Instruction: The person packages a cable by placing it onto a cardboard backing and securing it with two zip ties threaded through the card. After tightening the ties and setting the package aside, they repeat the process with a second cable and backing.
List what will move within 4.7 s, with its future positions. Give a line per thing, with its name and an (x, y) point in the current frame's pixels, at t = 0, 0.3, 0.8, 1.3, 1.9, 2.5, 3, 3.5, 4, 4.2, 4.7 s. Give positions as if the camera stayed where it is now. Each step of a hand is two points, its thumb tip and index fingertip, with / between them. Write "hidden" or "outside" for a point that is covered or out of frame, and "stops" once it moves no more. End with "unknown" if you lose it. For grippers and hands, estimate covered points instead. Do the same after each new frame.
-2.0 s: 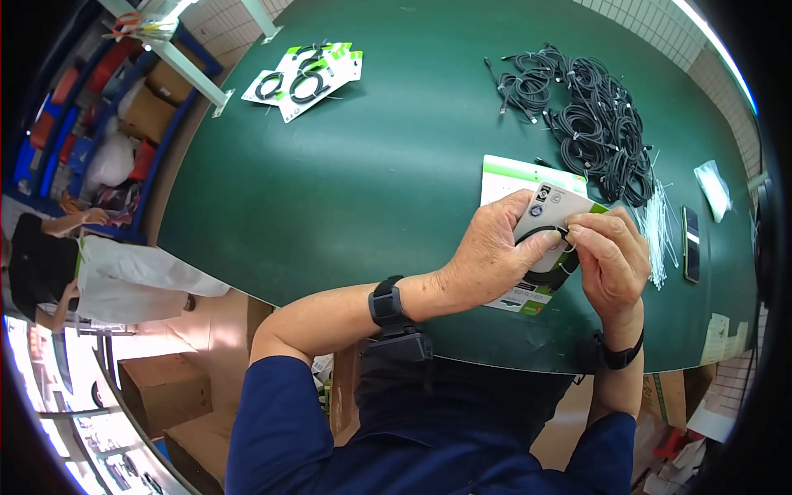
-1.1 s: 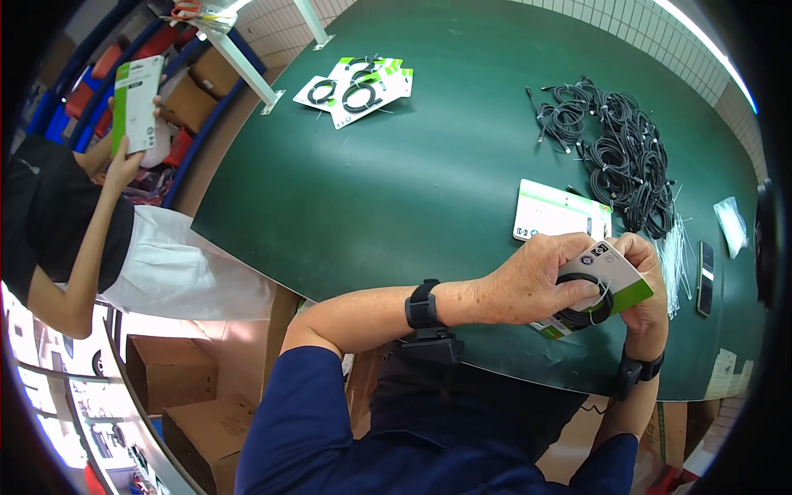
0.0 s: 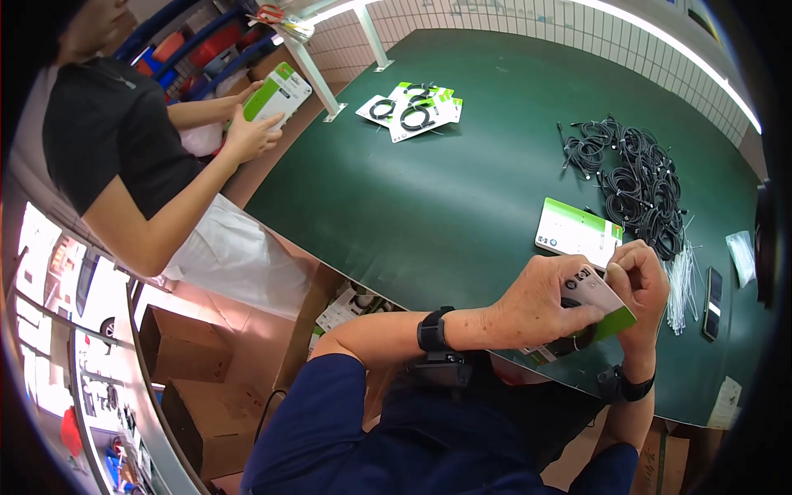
green and white card with attached black cable: (584, 309) (581, 306) (553, 291) (551, 294) (582, 299) (602, 307) (613, 294) (601, 280) (593, 279) (590, 273) (457, 114)
left hand: (593, 316)/(588, 292) (589, 296)/(582, 275) (575, 260)/(572, 233) (572, 256)/(577, 241) (587, 316)/(594, 290) (590, 323)/(597, 302) (595, 315)/(603, 296) (585, 296)/(590, 280) (575, 299)/(585, 274) (561, 295)/(568, 272) (454, 138)/(450, 136)
right hand: (610, 265)/(619, 274) (635, 245)/(637, 259) (591, 283)/(587, 268) (595, 272)/(584, 254) (623, 287)/(620, 276) (636, 288)/(630, 276) (645, 277)/(636, 267) (628, 260)/(620, 254) (621, 258)/(617, 249) (618, 257)/(616, 247) (606, 263)/(603, 256)

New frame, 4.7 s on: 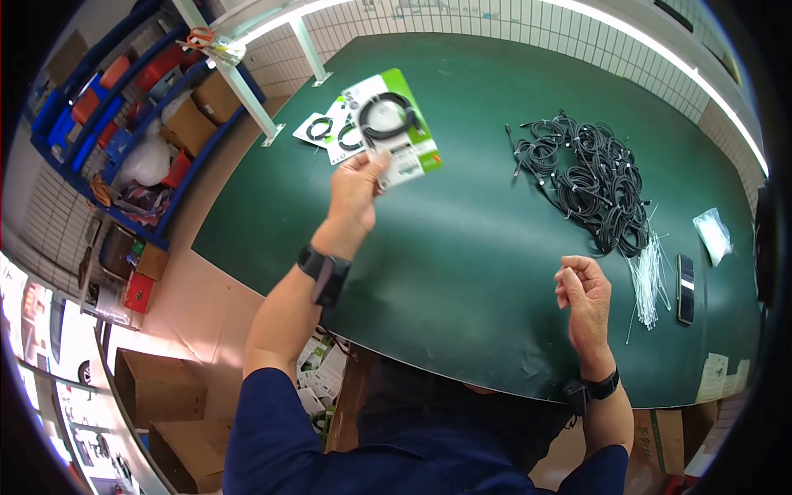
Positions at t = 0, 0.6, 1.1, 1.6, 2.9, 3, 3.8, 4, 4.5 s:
green and white card with attached black cable: (391, 126) (352, 88) stops
coiled black braided cable: hidden hidden hidden hidden (509, 215) (509, 216) (535, 238) (570, 223) (509, 239)
left hand: (387, 156)/(383, 153) (356, 155)/(350, 151) (450, 177)/(449, 171) (572, 196)/(581, 181) (508, 248)/(527, 234) (506, 250)/(524, 238) (505, 306)/(514, 299) (510, 263)/(513, 242) (468, 208)/(498, 209)
right hand: (567, 269)/(563, 260) (552, 270)/(548, 264) (541, 262)/(534, 256) (513, 296)/(517, 290) (516, 246)/(503, 231) (516, 247)/(502, 231) (559, 249)/(550, 224) (593, 243)/(583, 211) (541, 248)/(522, 229)

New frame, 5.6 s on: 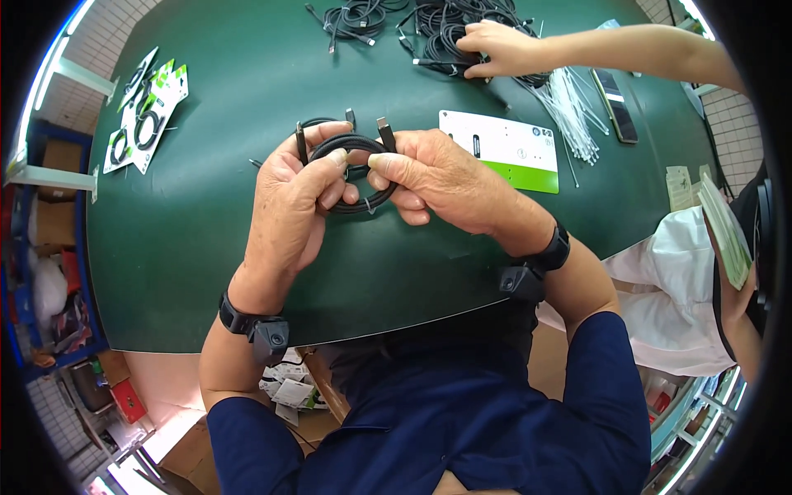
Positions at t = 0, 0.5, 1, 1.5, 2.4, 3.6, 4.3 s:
coiled black braided cable: (351, 173) (354, 175) (336, 166) (343, 171) (387, 296) (468, 295) (590, 224)
left hand: (343, 157)/(345, 128) (348, 164)/(349, 131) (325, 160)/(334, 138) (309, 154)/(291, 97) (431, 326)/(436, 288) (460, 344)/(479, 341) (497, 300)/(515, 269)
right hand: (371, 158)/(352, 170) (374, 159)/(360, 176) (351, 167)/(347, 189) (363, 169)/(377, 185) (414, 292)/(410, 305) (489, 338)/(490, 322) (570, 278)/(583, 267)

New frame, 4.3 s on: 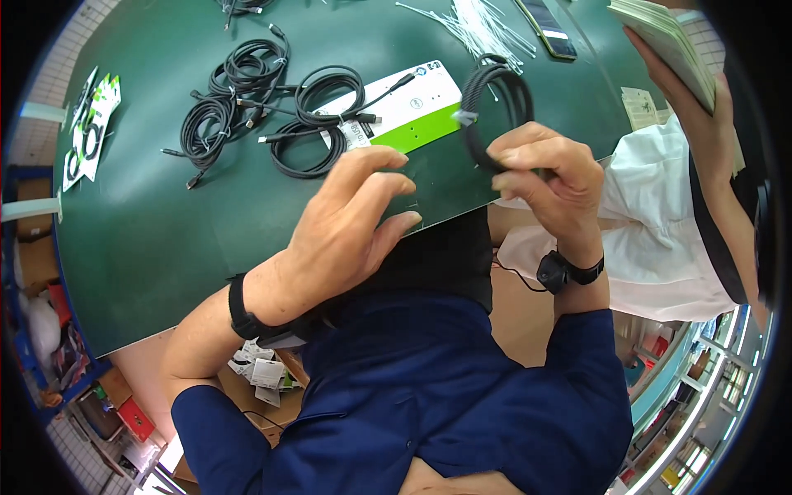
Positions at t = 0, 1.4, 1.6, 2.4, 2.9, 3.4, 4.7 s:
coiled black braided cable: (497, 114) (501, 89) (486, 86) (363, 103) (391, 191) (332, 191) (291, 188)
green and white cardboard backing: (396, 114) (394, 213) (374, 221) (351, 191) (327, 232) (321, 210) (289, 211)
left hand: (407, 225)/(412, 181) (400, 241)/(417, 187) (377, 241)/(390, 209) (343, 224)/(337, 215) (307, 241)/(344, 228) (318, 243)/(342, 219) (279, 185)/(296, 185)
right hand: (490, 185)/(497, 166) (499, 122)/(504, 107) (491, 120)/(494, 106) (354, 166)/(363, 145) (377, 246)/(375, 245) (360, 240)/(348, 226) (320, 230)/(304, 214)

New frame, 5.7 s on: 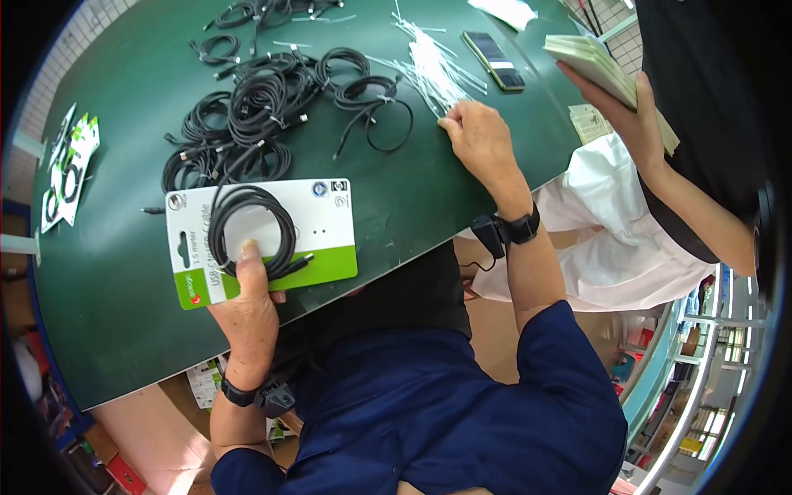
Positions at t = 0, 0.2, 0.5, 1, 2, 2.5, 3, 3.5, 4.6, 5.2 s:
coiled black braided cable: (252, 233) (260, 236) (257, 237) (243, 259) hidden hidden hidden hidden (237, 216) (236, 207)
green and white cardboard backing: (262, 241) (267, 242) (261, 243) (247, 247) (354, 364) (354, 365) (353, 368) (338, 360) (235, 209) (236, 207)
white zip tie: hidden hidden (456, 153) (443, 156) (368, 307) (348, 314) (345, 325) hidden hidden hidden
left hand: (251, 245)/(232, 226) (256, 248)/(236, 231) (256, 252)/(233, 232) (232, 272)/(216, 246) (328, 338)/(352, 340) (329, 340)/(352, 341) (332, 341)/(350, 337) (322, 336)/(322, 312) (233, 216)/(211, 201) (231, 214)/(215, 194)
right hand: (443, 119)/(453, 121) (446, 130)/(459, 132) (452, 142)/(452, 141) (442, 154)/(430, 135) (374, 313)/(357, 309) (348, 322)/(329, 314) (345, 320)/(334, 317) (329, 255)/(321, 199) (294, 282)/(274, 287) (287, 252)/(271, 252)

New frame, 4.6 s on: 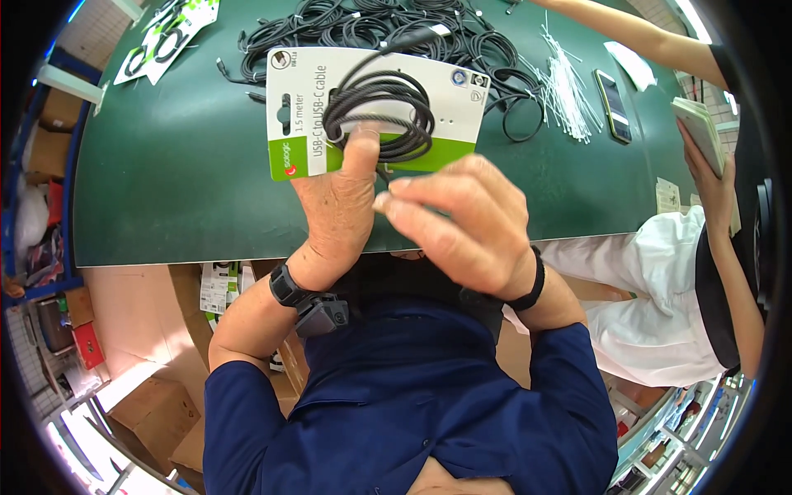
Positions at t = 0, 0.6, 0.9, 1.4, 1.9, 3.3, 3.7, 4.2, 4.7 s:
coiled black braided cable: (381, 116) (377, 111) (373, 111) (371, 107) (379, 106) (381, 72) (374, 65) (375, 63) (388, 72)
green and white cardboard backing: (375, 111) (374, 111) (369, 114) (363, 111) (359, 115) (361, 75) (353, 70) (353, 69) (366, 77)
white zip tie: hidden hidden (381, 175) (381, 203) (376, 187) (386, 188) (382, 191) (402, 190) (411, 181)
left hand: (372, 116)/(350, 94) (368, 115)/(356, 91) (366, 117)/(349, 91) (362, 117)/(350, 90) (352, 118)/(335, 94) (357, 86)/(360, 69) (351, 79)/(352, 66) (351, 78)/(355, 66) (362, 85)/(347, 71)
right hand: (406, 203)/(399, 195) (402, 175)/(397, 165) (391, 189)/(394, 181) (395, 182)/(388, 171) (389, 168)/(385, 156) (383, 188)/(388, 182) (375, 194)/(386, 195) (380, 197)/(411, 194) (389, 182)/(425, 178)

